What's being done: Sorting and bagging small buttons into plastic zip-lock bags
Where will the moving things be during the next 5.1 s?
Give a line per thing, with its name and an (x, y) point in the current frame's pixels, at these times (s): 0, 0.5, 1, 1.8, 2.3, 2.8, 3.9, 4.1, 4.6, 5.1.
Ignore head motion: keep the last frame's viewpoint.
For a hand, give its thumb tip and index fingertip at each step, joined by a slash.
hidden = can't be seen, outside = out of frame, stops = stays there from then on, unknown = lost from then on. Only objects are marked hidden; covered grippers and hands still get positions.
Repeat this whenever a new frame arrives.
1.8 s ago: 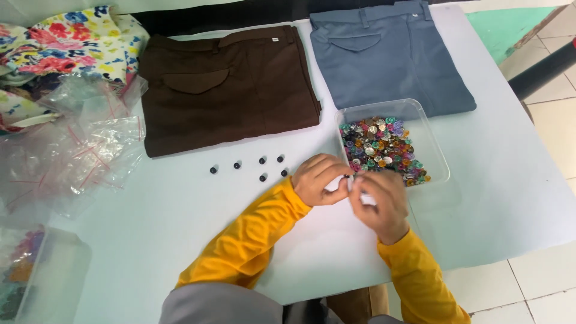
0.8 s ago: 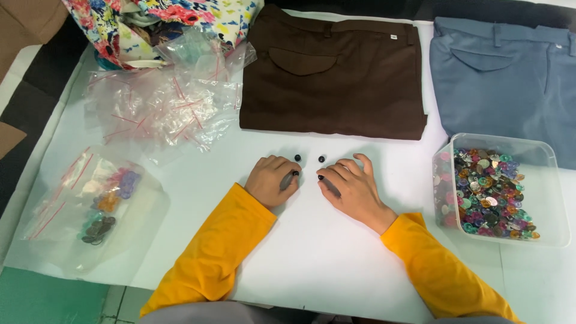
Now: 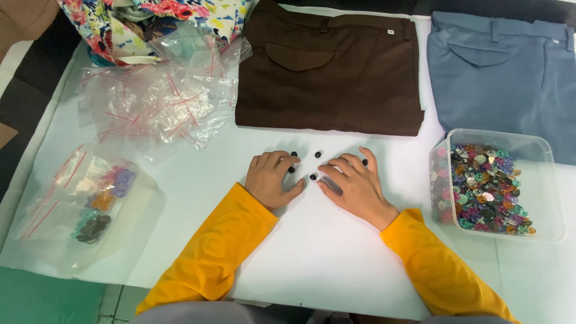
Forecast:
small black button: (292, 169) (319, 172) (296, 168) stops
small black button: (313, 176) (343, 175) (324, 173) stops
left hand: (301, 181)/(298, 162) (318, 176)/(316, 169) (321, 179)/(321, 167) (479, 204)/(501, 176) (463, 183)/(476, 179) (498, 169)/(493, 163) (458, 184)/(459, 187) (463, 180)/(464, 185) (482, 179)/(488, 173) (478, 183)/(481, 176)
right hand: (320, 180)/(320, 169) (341, 177)/(343, 173) (353, 179)/(351, 171) (474, 203)/(479, 176) (480, 202)/(483, 180) (511, 192)/(514, 168) (494, 212)/(499, 185) (504, 201)/(503, 185) (523, 189)/(518, 175) (492, 197)/(492, 186)

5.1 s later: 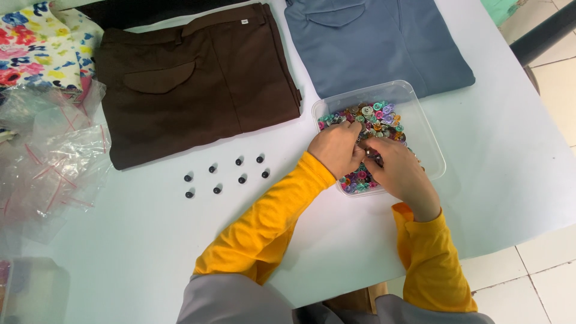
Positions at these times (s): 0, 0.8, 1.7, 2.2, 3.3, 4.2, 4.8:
small clear zip-lock bag: hidden hidden hidden hidden hidden (119, 244) (171, 188)
small black button: hidden (352, 128) (294, 162) (158, 203) (175, 201) stops
small black button: hidden (378, 136) (330, 150) (172, 182) stops
left hand: (354, 148)/(353, 141) (353, 135)/(361, 125) (284, 173)/(289, 168) (140, 217)/(137, 205) (69, 245)/(49, 228) (122, 244)/(110, 248) (158, 197)/(153, 188)
right hand: (366, 159)/(365, 147) (374, 143)/(373, 134) (321, 164)/(317, 154) (150, 195)/(143, 195) (52, 254)/(37, 232) (115, 243)/(111, 243) (200, 174)/(197, 173)

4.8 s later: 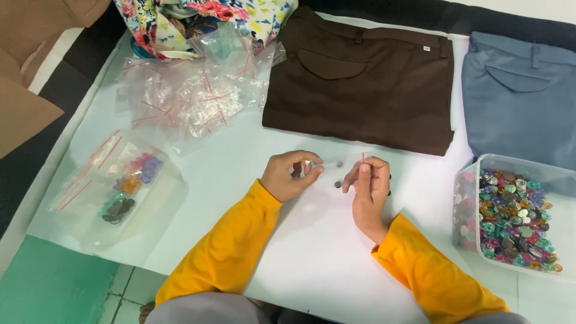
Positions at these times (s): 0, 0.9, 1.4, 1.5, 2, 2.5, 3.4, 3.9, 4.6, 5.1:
small clear zip-lock bag: (335, 167) (346, 154) (335, 159) (330, 173) (325, 182) (324, 183) (316, 180) (287, 155) (281, 151) (298, 167)
left hand: (320, 170)/(319, 160) (325, 171)/(314, 168) (311, 169)/(304, 165) (312, 179)/(309, 173) (329, 189)/(330, 163) (341, 193)/(336, 163) (331, 188)/(335, 165) (305, 163)/(295, 134) (300, 162)/(289, 129) (312, 179)/(310, 149)
right hand: (367, 168)/(364, 166) (336, 176)/(332, 179) (355, 169)/(348, 148) (349, 167)/(346, 157) (340, 174)/(340, 176) (334, 179)/(338, 186) (327, 188)/(324, 187) (326, 181)/(322, 167) (302, 192)/(296, 188) (325, 175)/(317, 151)

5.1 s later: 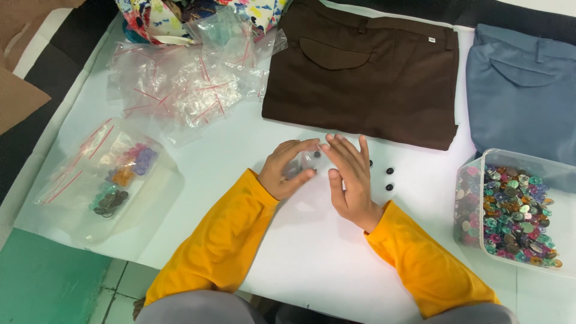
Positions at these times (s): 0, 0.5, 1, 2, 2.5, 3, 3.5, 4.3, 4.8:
small clear zip-lock bag: (302, 160) (274, 143) (287, 151) (289, 149) (316, 168) (340, 186) (324, 156) (336, 185) (325, 160)
small black button: hidden hidden hidden (341, 177) (356, 154) (355, 167) hidden hidden hidden
left hand: (316, 173)/(315, 142) (254, 121)/(286, 115) (273, 128)/(303, 129) (267, 127)/(299, 122) (301, 145)/(331, 148) (342, 162)/(361, 168) (306, 124)/(336, 130) (339, 167)/(358, 176) (307, 125)/(338, 134)
right hand: (331, 169)/(323, 145) (308, 175)/(306, 160) (328, 171)/(318, 168) (339, 180)/(333, 163) (352, 160)/(349, 149) (364, 165)/(352, 160) (363, 186)/(358, 165) (357, 172)/(345, 167) (388, 188)/(389, 165)

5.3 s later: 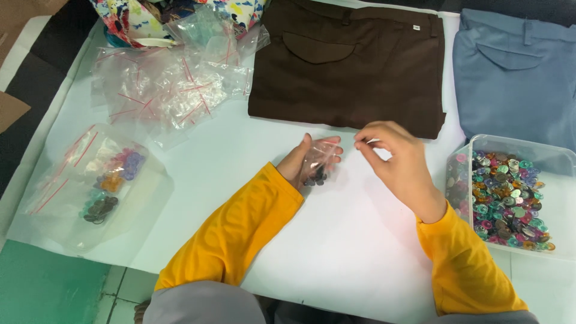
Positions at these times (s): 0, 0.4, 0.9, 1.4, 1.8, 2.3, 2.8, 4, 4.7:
small clear zip-lock bag: (320, 164) (322, 174) (312, 151) (344, 136) (345, 143) (353, 139) (361, 148) stops
left hand: (305, 131)/(337, 140) (321, 151)/(339, 164) (291, 122)/(324, 124) (334, 153)/(337, 140) (338, 159)/(339, 147) (340, 168)/(343, 149) (345, 175)/(345, 155) (349, 180)/(345, 154) (342, 175)/(338, 158)
right hand: (358, 144)/(357, 140) (334, 157)/(330, 155) (320, 169)/(322, 171) (344, 155)/(343, 159) (346, 168)/(345, 169) (351, 158)/(352, 163) (345, 164)/(345, 163) (349, 163)/(354, 146) (349, 166)/(352, 148)

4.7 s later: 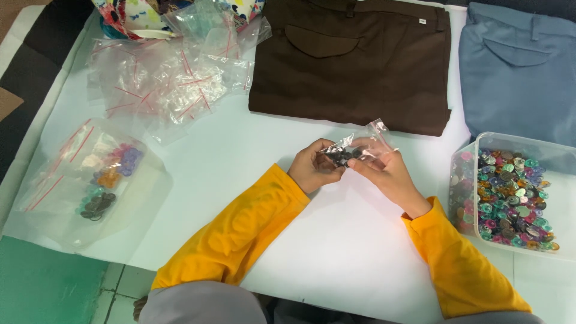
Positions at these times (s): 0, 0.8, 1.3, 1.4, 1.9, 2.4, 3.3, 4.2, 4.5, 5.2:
small clear zip-lock bag: (358, 146) (355, 152) (360, 140) (361, 142) (355, 146) (364, 150) (357, 160) (361, 155) (363, 149) (354, 145)
left hand: (341, 172)/(337, 155) (346, 176)/(342, 156) (350, 175)/(347, 164) (352, 177)/(347, 161) (342, 167)/(341, 163) (352, 170)/(348, 153) (342, 162)/(338, 157) (341, 156)/(343, 154) (348, 167)/(344, 154) (345, 165)/(343, 153)
right hand: (349, 163)/(352, 144) (353, 160)/(352, 150) (354, 167)/(353, 150) (355, 166)/(355, 149) (352, 170)/(354, 149) (353, 152)/(351, 153) (347, 172)/(348, 156) (355, 164)/(355, 148) (351, 165)/(354, 148) (349, 170)/(351, 152)

